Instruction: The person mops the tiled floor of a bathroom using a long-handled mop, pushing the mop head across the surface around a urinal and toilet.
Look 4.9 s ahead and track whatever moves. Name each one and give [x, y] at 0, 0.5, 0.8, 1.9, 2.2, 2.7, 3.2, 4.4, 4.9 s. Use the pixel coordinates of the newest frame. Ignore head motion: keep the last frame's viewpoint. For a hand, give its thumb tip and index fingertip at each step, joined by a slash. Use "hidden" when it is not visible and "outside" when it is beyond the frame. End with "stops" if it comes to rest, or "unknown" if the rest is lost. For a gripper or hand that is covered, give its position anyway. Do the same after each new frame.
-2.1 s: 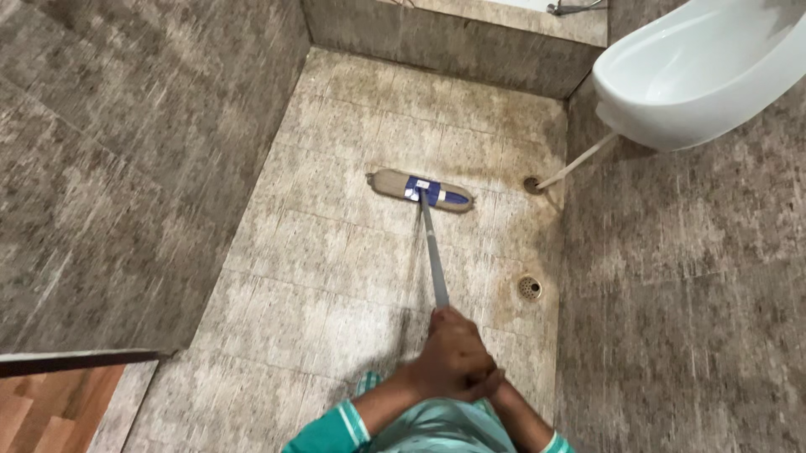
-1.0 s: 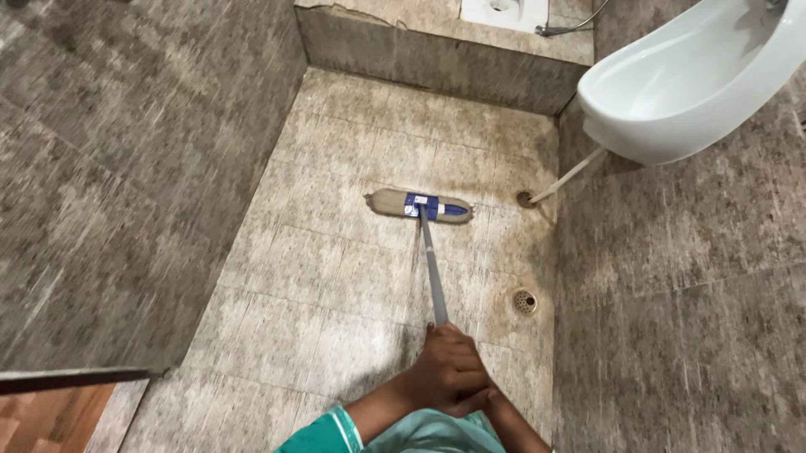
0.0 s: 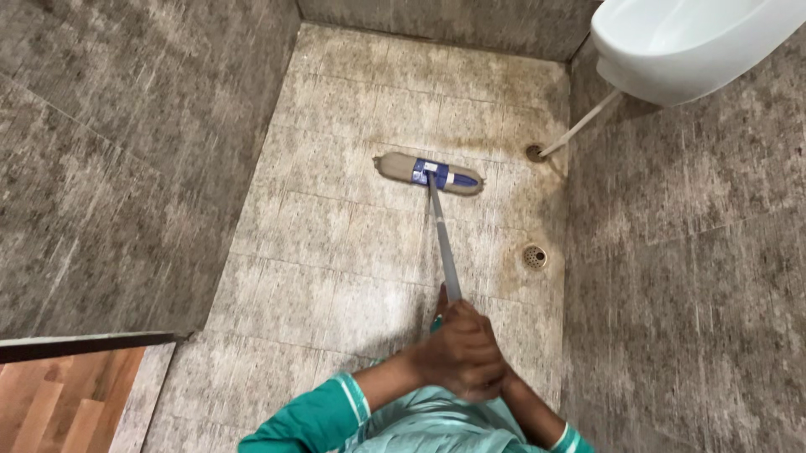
long-handled flat mop with blue and grey head: [440, 219] [451, 191] [465, 186] [503, 213] [498, 224] [491, 196] [501, 225] [503, 201] [491, 111]
left hand: [504, 380]/[494, 364] [496, 326]/[495, 315] [531, 326]/[528, 314] [634, 370]/[609, 361] [617, 381]/[594, 374] [574, 340]/[559, 331] [627, 365]/[608, 361] [615, 344]/[600, 342] [562, 211]/[552, 210]
right hand: [444, 323]/[448, 331] [448, 287]/[452, 296] [474, 284]/[477, 294] [549, 338]/[543, 329] [529, 350]/[529, 344] [508, 304]/[509, 308] [523, 307]/[533, 309] [520, 319]/[521, 325] [502, 209]/[503, 212]

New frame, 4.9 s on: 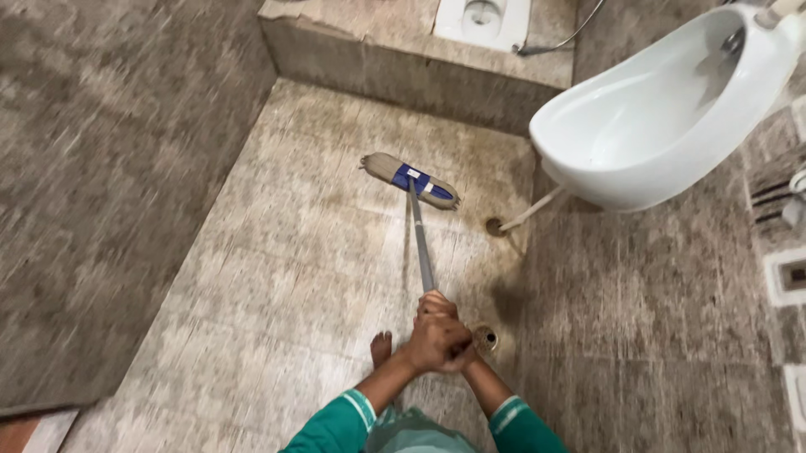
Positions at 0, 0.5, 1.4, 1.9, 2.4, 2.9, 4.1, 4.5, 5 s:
long-handled flat mop with blue and grey head: [418, 223] [408, 178] [426, 160] [455, 211] [465, 202] [468, 237] [466, 252] [468, 246] [466, 280]
left hand: [470, 347]/[461, 345] [451, 272]/[442, 273] [454, 259]/[447, 255] [521, 334]/[504, 333] [502, 319]/[490, 318] [539, 384]/[519, 370] [521, 393]/[512, 387] [516, 378]/[505, 368] [505, 423]/[507, 408]
right hand: [431, 315]/[432, 319] [419, 260]/[418, 269] [416, 244]/[422, 251] [470, 322]/[465, 327] [460, 302]/[458, 300] [497, 366]/[482, 347] [467, 358]/[462, 345] [466, 354]/[464, 330] [457, 375]/[455, 366]

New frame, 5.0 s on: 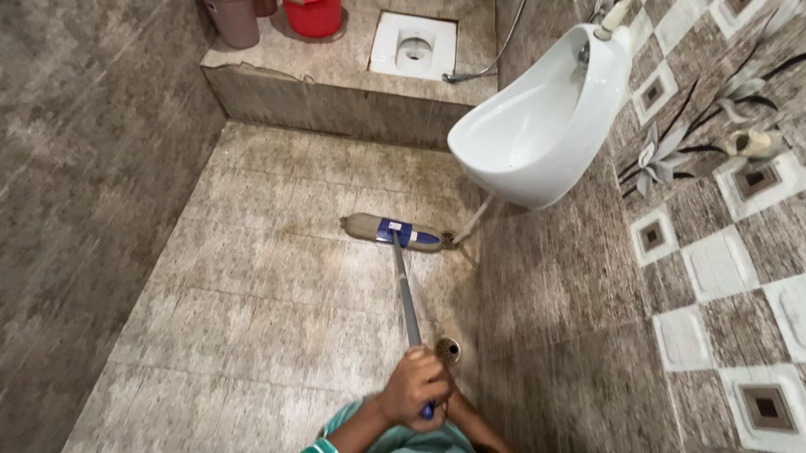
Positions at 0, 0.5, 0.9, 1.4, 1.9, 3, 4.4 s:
long-handled flat mop with blue and grey head: [403, 282] [382, 267] [346, 318] [343, 339] [334, 333] [327, 355] [339, 335]
left hand: [441, 408]/[441, 393] [400, 376]/[399, 363] outside/[347, 442] outside outside outside outside
right hand: [409, 375]/[408, 367] [390, 348]/[388, 336] [356, 395]/[346, 397] [328, 437]/[327, 442] [323, 434]/[330, 429] [324, 439]/[325, 433] outside/[324, 448]

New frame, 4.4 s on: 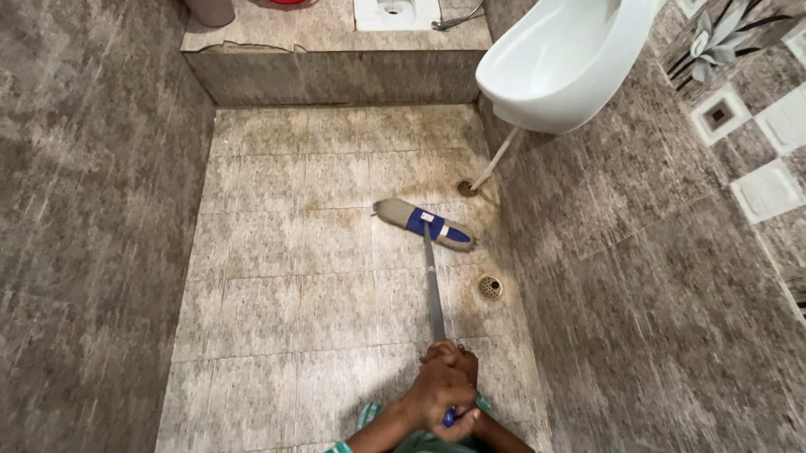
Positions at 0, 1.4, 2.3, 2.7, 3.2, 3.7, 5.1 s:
long-handled flat mop with blue and grey head: [431, 268] [434, 237] [440, 239] [435, 266] [438, 238] [435, 265] [430, 257]
left hand: [470, 411]/[458, 411] [474, 347]/[465, 346] [488, 356]/[477, 352] [481, 400]/[470, 398] [481, 358]/[474, 354] [473, 375]/[464, 381] [466, 386]/[459, 387]
right hand: [435, 383]/[432, 378] [441, 318]/[444, 316] unknown

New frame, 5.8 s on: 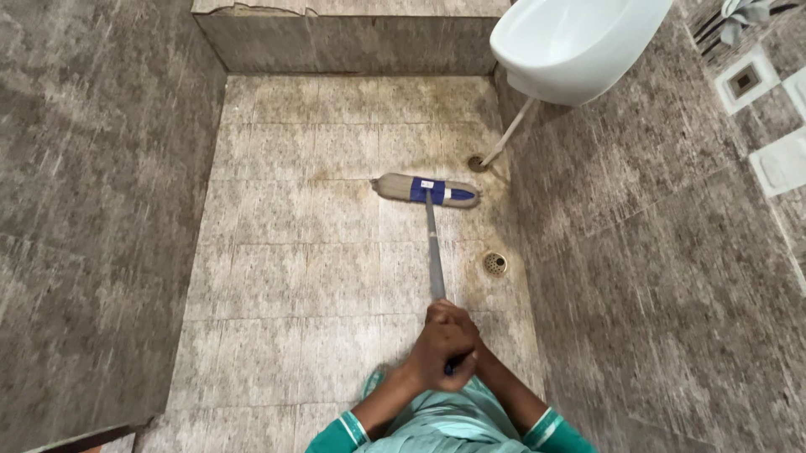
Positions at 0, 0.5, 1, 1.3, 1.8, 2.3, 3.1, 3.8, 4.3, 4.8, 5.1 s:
long-handled flat mop with blue and grey head: [432, 234] [434, 210] [431, 232] [434, 225] [436, 214] [432, 222] [436, 230] [430, 207] [428, 233] [436, 210] [435, 227]
left hand: [470, 362]/[457, 363] [471, 328]/[459, 328] [483, 366]/[467, 367] [483, 361]/[471, 361] [479, 332]/[469, 330] [483, 361]/[467, 353] [489, 364]/[476, 362] [471, 325]/[462, 323] [461, 356]/[452, 352] [468, 325]/[459, 323] [489, 343]/[474, 345]

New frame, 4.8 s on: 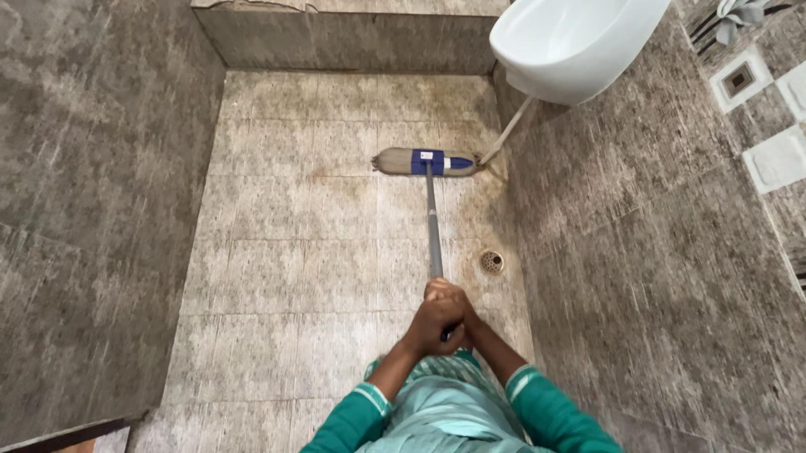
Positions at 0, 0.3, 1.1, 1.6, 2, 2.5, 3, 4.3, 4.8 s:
long-handled flat mop with blue and grey head: [432, 213] [430, 230] [433, 218] [429, 231] [429, 214] [415, 234] [414, 216] [406, 242] [406, 222]
left hand: [462, 328]/[453, 326] [482, 346]/[468, 348] [478, 323]/[467, 320] [487, 342]/[471, 341] [481, 310]/[463, 314] [487, 360]/[471, 361] [477, 320]/[466, 318] [457, 357]/[452, 357] [440, 325]/[429, 328]
right hand: [430, 301]/[432, 301] [439, 313]/[440, 312] [437, 297]/[442, 297] [438, 309]/[438, 314] [442, 291]/[442, 289] [433, 323]/[440, 326] [434, 309]/[441, 293] [425, 325]/[424, 324] [404, 299]/[416, 302]

